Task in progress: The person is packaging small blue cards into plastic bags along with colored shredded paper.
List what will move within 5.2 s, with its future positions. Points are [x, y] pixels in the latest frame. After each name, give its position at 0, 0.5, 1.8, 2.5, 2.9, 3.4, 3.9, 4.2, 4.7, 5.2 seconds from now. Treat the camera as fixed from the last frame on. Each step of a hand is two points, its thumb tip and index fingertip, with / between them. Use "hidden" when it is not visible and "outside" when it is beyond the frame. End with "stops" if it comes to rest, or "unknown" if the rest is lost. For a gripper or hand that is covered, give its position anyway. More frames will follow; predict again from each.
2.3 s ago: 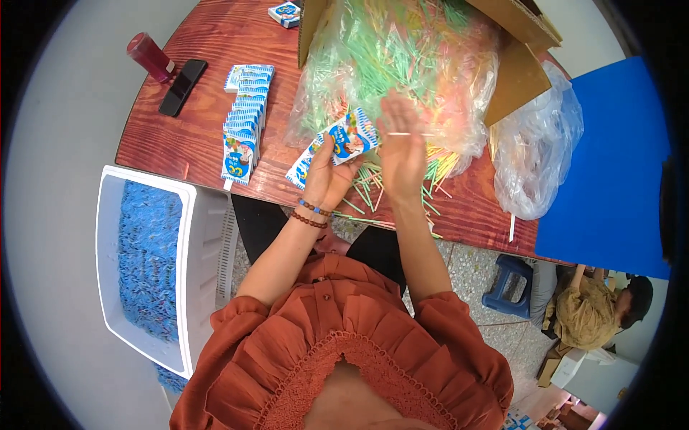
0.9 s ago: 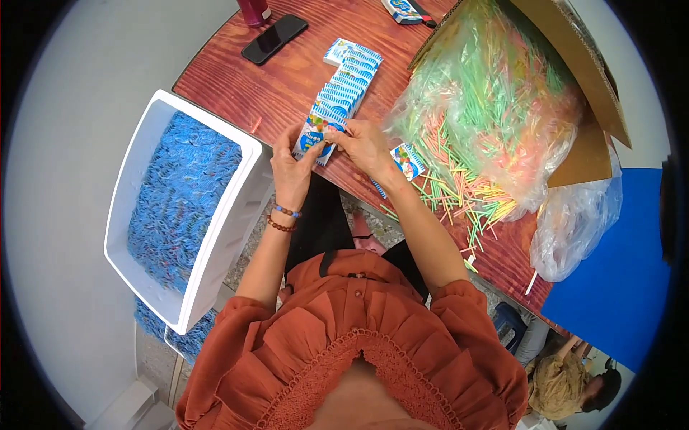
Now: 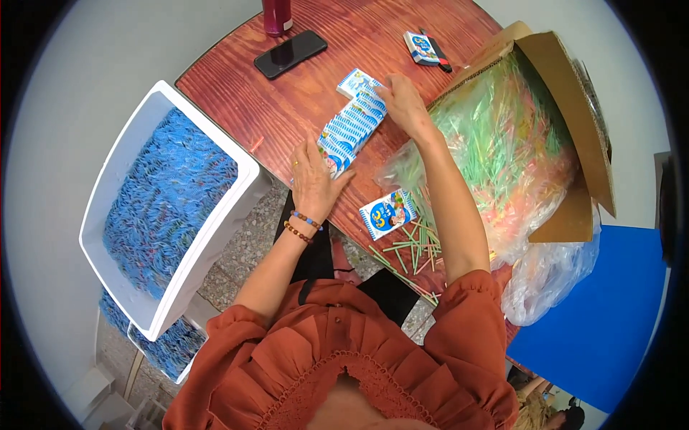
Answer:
stack of blue and white candy packets: [352, 129] [348, 131] [332, 152] [335, 149] [333, 154] [228, 185] [153, 279] [156, 285] [178, 285] [179, 286]
left hand: [347, 172]/[309, 132] [346, 174]/[313, 135] [349, 169]/[295, 134] [356, 179]/[296, 133] [346, 177]/[308, 140] [163, 269]/[161, 274] [174, 310]/[174, 294] [170, 289]/[170, 278] [170, 278]/[170, 278] [165, 290]/[166, 298]
right hand: [382, 87]/[391, 81] [365, 105]/[370, 102] [328, 167]/[336, 146] [337, 148]/[342, 136] [326, 159]/[338, 143] [227, 179]/[231, 162] [141, 288]/[150, 285] [147, 278]/[155, 279] [171, 284]/[180, 259] [175, 283]/[180, 265]

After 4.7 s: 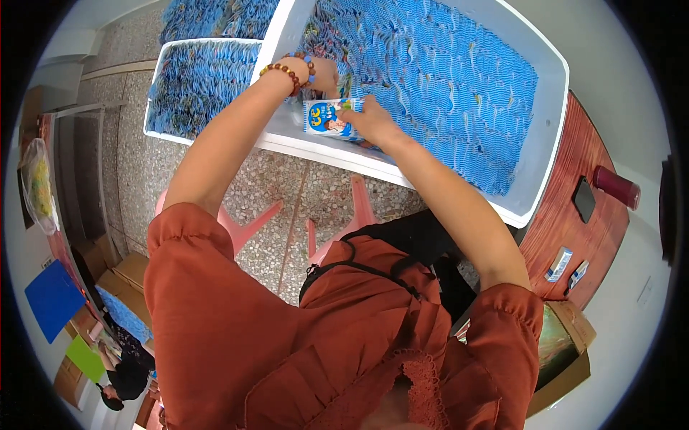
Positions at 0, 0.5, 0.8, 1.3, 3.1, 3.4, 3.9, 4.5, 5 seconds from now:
blue and white candy packet: hidden hidden hidden hidden [492, 295] [499, 293] [489, 319] [486, 316] [481, 325]
left hand: [332, 100]/[324, 95] [330, 112]/[311, 112] [330, 132]/[312, 132] [325, 134]/[302, 125] [494, 292]/[504, 285] [502, 287]/[509, 282] [496, 319]/[498, 316] [499, 304]/[495, 305] [496, 313]/[492, 313]
right hand: [335, 113]/[362, 105] [336, 116]/[358, 110] [331, 123]/[348, 111] [347, 120]/[355, 120] [453, 309]/[453, 302] [456, 317]/[456, 310] [489, 324]/[491, 319] [482, 330]/[481, 326] [471, 332]/[484, 330]

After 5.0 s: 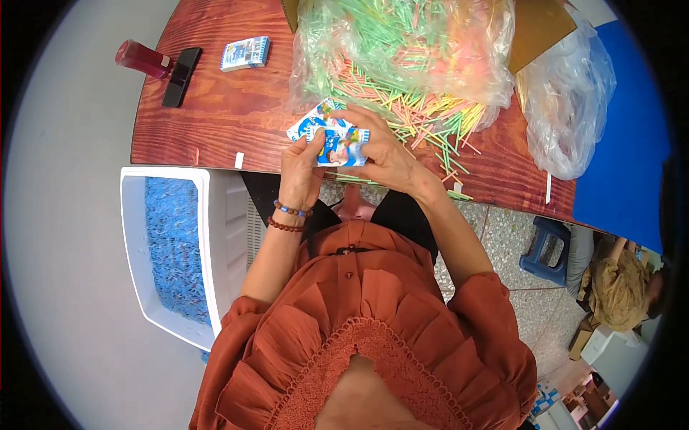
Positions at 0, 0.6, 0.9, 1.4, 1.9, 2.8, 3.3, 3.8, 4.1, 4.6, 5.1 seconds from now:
blue and white candy packet: [339, 147] [337, 146] [324, 141] [325, 143] [330, 144] [329, 152] [331, 150] [335, 150] [337, 140] stops
large clear plastic bag of candy straws: [403, 54] [403, 54] [403, 54] [408, 37] [401, 34] stops
left hand: [316, 132]/[327, 129] [312, 134]/[330, 138] [300, 136]/[315, 141] [299, 136]/[315, 139] [301, 138]/[317, 137] [304, 141]/[316, 138] [305, 140]/[317, 136] [306, 140]/[319, 136] [309, 132]/[323, 130] stops
right hand: [346, 168]/[336, 149] [355, 167]/[349, 152] [419, 114]/[413, 109] [443, 36]/[445, 20] [405, 65]/[405, 58] [422, 98]/[434, 100] [396, 92]/[412, 88] [409, 88]/[419, 88] [413, 67]/[412, 74] [403, 92]/[416, 88] [418, 75]/[423, 70]

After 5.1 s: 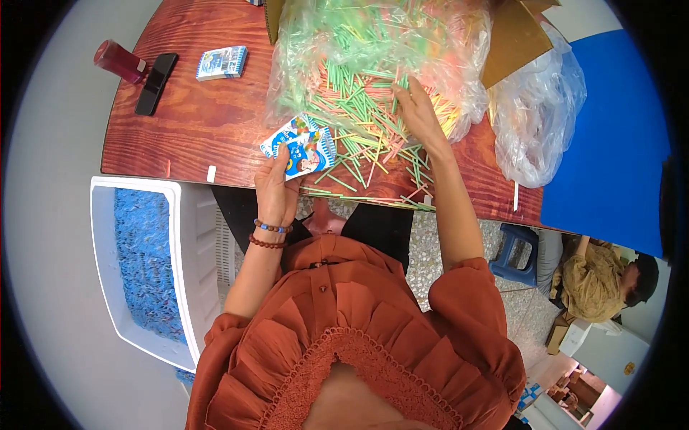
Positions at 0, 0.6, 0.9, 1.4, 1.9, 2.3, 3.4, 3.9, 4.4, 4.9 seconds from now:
blue and white candy packet: [308, 154] [303, 158] [306, 157] [307, 157] [320, 132] [324, 133] [277, 100] [226, 80] [217, 79] [217, 79]
bunch of colored candy straws: hidden hidden [386, 96] [393, 97] [393, 98] [370, 109] hidden hidden hidden hidden
left hand: [281, 147]/[295, 146] [278, 149]/[291, 146] [280, 149]/[293, 145] [282, 146]/[295, 145] [293, 130]/[306, 129] [298, 128]/[316, 127] [264, 108]/[270, 94] [207, 140]/[201, 134] [284, 147]/[262, 141] [274, 140]/[262, 139]
right hand: [392, 90]/[396, 85] [394, 102]/[401, 97] [389, 102]/[392, 97] [397, 86]/[388, 85] [404, 77]/[381, 83] [387, 91]/[357, 85] [292, 105]/[290, 101] [235, 61]/[245, 59] [316, 127]/[318, 126] [314, 130]/[313, 121]

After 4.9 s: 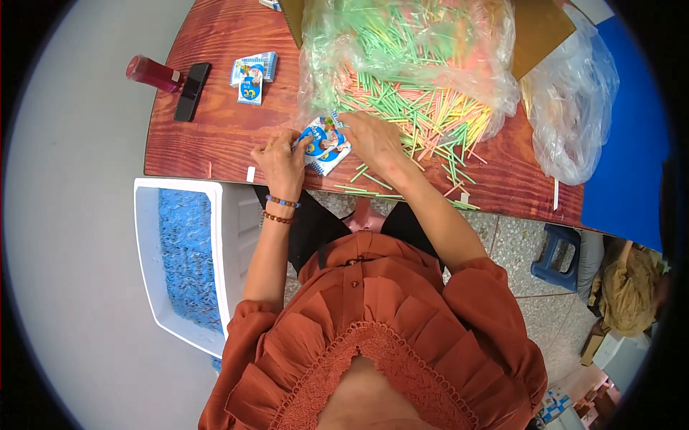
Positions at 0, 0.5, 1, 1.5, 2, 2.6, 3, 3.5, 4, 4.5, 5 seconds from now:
blue and white candy packet: [321, 139] [317, 148] [316, 146] [328, 145] [334, 146] [340, 151] [333, 153] [330, 152] [343, 127] [371, 114] [374, 107]
bunch of colored candy straws: hidden hidden hidden hidden hidden hidden hidden [398, 89] [417, 78] [434, 77] [416, 85]
left hand: [311, 141]/[299, 140] [306, 147]/[297, 139] [299, 140]/[301, 142] [308, 141]/[312, 138] [303, 143]/[320, 145] [311, 145]/[325, 148] [306, 147]/[320, 147] [308, 147]/[320, 144] [318, 129]/[334, 129] [343, 114]/[358, 116] [348, 104]/[366, 101]
right hand: [348, 130]/[347, 120] [333, 135]/[334, 132] [335, 131]/[333, 132] [346, 139]/[356, 147] [364, 147]/[359, 136] [401, 122]/[404, 112] [391, 108]/[396, 98] [397, 101]/[405, 92] [412, 75]/[403, 71] [435, 70]/[420, 66] [404, 87]/[393, 74]

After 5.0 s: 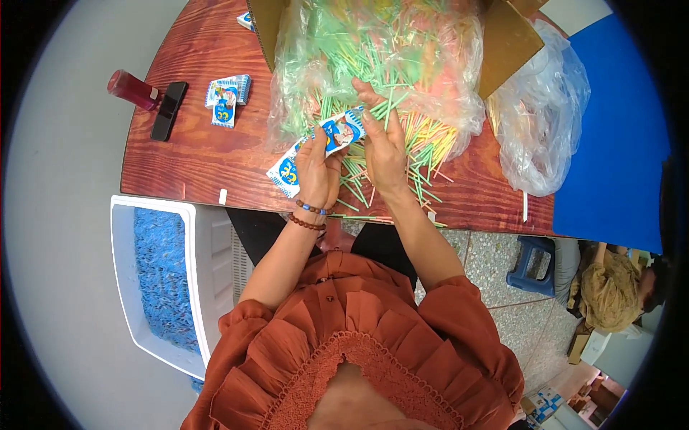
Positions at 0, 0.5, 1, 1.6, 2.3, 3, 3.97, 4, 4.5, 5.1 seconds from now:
blue and white candy packet: [340, 131] [330, 119] [265, 119] [224, 120] stops
blue and white candy packet: [287, 172] [287, 172] [287, 172] [287, 172] [286, 171] [286, 182] [295, 173] [297, 172] [312, 189] [303, 180]
left hand: [316, 128]/[333, 125] [305, 123]/[321, 112] [259, 131]/[267, 120] [280, 171]/[267, 166] [277, 168]/[263, 166] [278, 168]/[272, 165] [269, 167]/[284, 169] [271, 167]/[286, 169] [286, 173]/[302, 172] [280, 173]/[294, 177]
right hand: [369, 112]/[359, 99] [395, 105]/[385, 93] [279, 118]/[277, 118] [244, 84]/[247, 73] [325, 149]/[322, 142] [301, 165]/[303, 157] [329, 165]/[329, 147] [328, 170]/[327, 151] [326, 196]/[321, 193] [382, 134]/[383, 121]

